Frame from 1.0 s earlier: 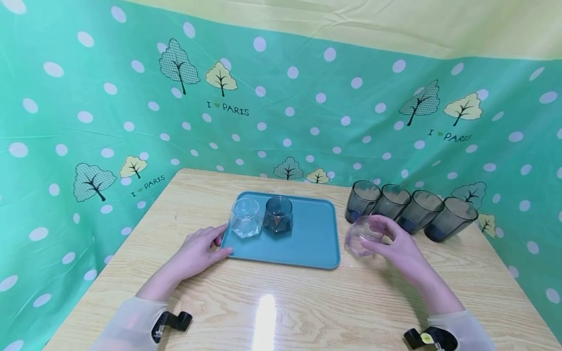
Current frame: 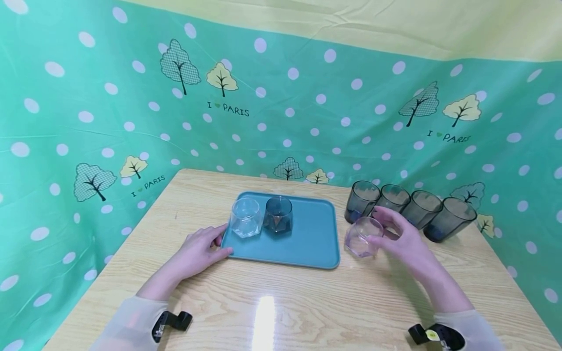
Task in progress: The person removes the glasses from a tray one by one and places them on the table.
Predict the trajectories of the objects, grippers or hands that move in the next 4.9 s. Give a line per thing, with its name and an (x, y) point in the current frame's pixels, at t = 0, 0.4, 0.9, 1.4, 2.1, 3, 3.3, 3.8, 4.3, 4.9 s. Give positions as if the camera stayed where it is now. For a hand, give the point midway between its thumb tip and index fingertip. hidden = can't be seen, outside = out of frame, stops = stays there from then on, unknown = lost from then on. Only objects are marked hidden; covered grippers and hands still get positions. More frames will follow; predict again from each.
right hand: (372, 222) (378, 208) (349, 200) (316, 196) (288, 197) (277, 199) (275, 203) (273, 206) stops

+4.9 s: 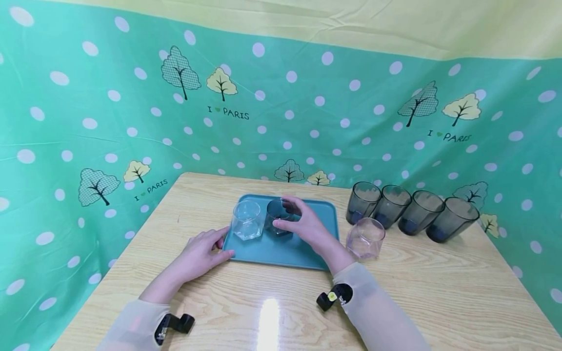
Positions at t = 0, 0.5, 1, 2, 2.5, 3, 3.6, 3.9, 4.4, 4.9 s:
short smoky faceted glass: (280, 217) (280, 217) (280, 217) (280, 217) (282, 214) (285, 210) (289, 207) (292, 204) (306, 198) (327, 196)
right hand: (274, 210) (274, 210) (274, 210) (275, 211) (279, 206) (281, 203) (286, 198) (288, 197) (304, 189) (326, 187)

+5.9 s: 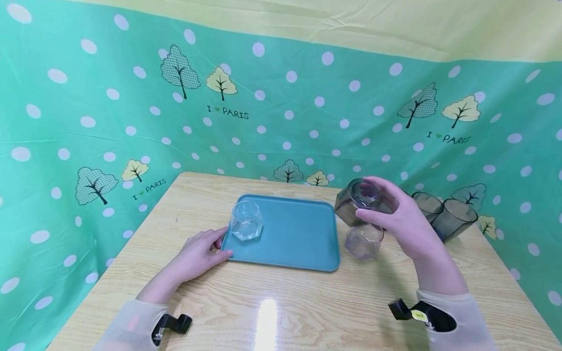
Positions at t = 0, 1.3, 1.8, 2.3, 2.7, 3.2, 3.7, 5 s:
short smoky faceted glass: (357, 203) (395, 212) (412, 217) (414, 226) (412, 233) (406, 238) (401, 240) (398, 245)
right hand: (359, 195) (401, 205) (417, 212) (418, 221) (416, 228) (409, 234) (404, 235) (400, 240)

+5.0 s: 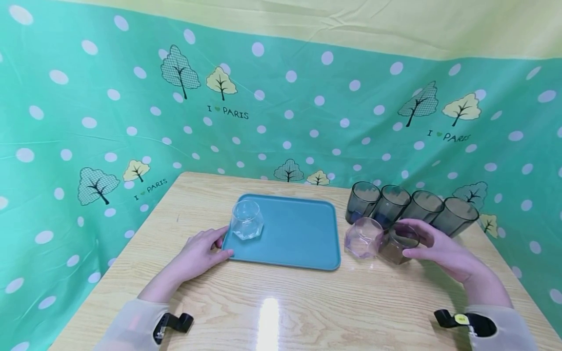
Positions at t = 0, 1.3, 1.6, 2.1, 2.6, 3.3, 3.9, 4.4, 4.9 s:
right hand: (400, 239) (405, 234) (407, 230) (409, 226) (408, 222) (408, 221) (397, 219) (383, 215) (361, 213)

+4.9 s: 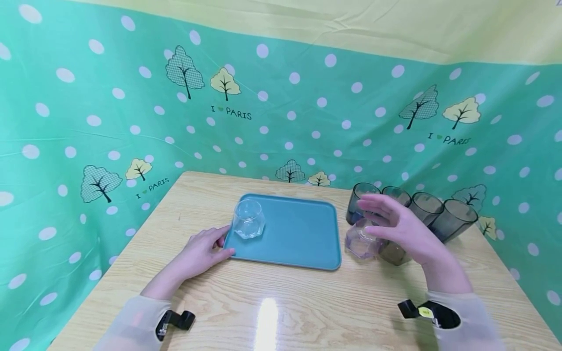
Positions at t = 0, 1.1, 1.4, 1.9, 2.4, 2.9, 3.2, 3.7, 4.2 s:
right hand: (363, 213) (324, 211) (317, 210) (301, 207) (286, 205) (270, 208) (264, 208) (255, 210) (249, 211)

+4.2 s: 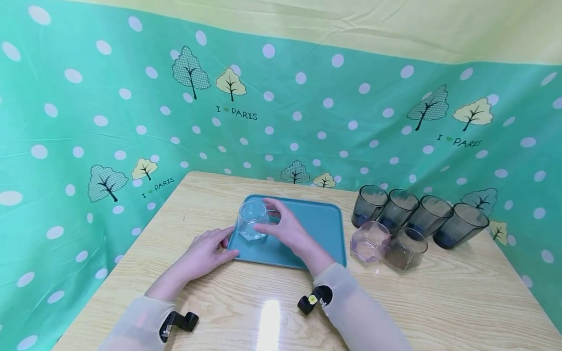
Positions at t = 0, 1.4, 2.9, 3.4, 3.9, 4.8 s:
short clear faceted glass: (253, 221) (253, 222) (255, 222) (258, 221) (261, 218) (275, 216)
right hand: (253, 212) (246, 214) (249, 216) (251, 214) (255, 210) (269, 209)

